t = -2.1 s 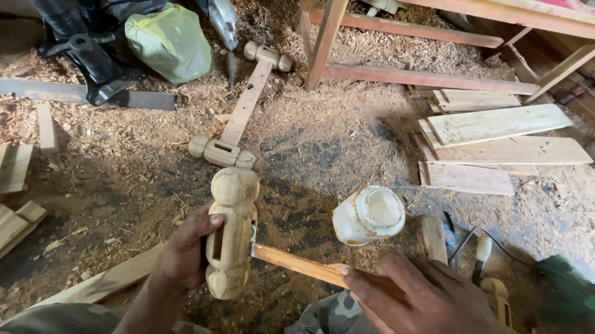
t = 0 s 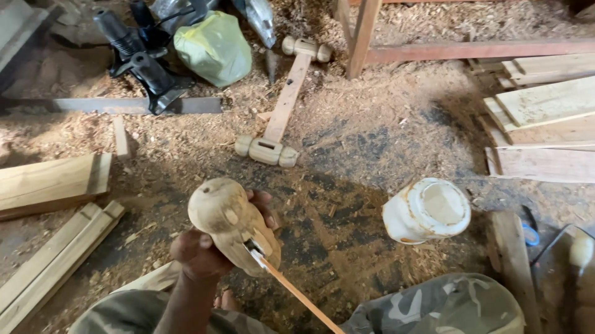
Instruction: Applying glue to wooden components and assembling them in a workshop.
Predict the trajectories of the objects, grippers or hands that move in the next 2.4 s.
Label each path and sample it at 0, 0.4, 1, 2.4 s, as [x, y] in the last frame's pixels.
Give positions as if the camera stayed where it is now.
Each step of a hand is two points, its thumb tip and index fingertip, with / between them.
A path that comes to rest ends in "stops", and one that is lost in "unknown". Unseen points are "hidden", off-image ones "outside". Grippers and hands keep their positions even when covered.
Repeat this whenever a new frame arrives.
turned wooden leg with slots: [238, 229] [232, 218] [255, 218] [272, 190]
thin orange wooden glue stick: hidden [339, 280] [331, 244] [317, 173]
left hand: [208, 239]/[252, 192] [202, 207]/[239, 167] [243, 207]/[264, 179] [255, 220]/[240, 207]

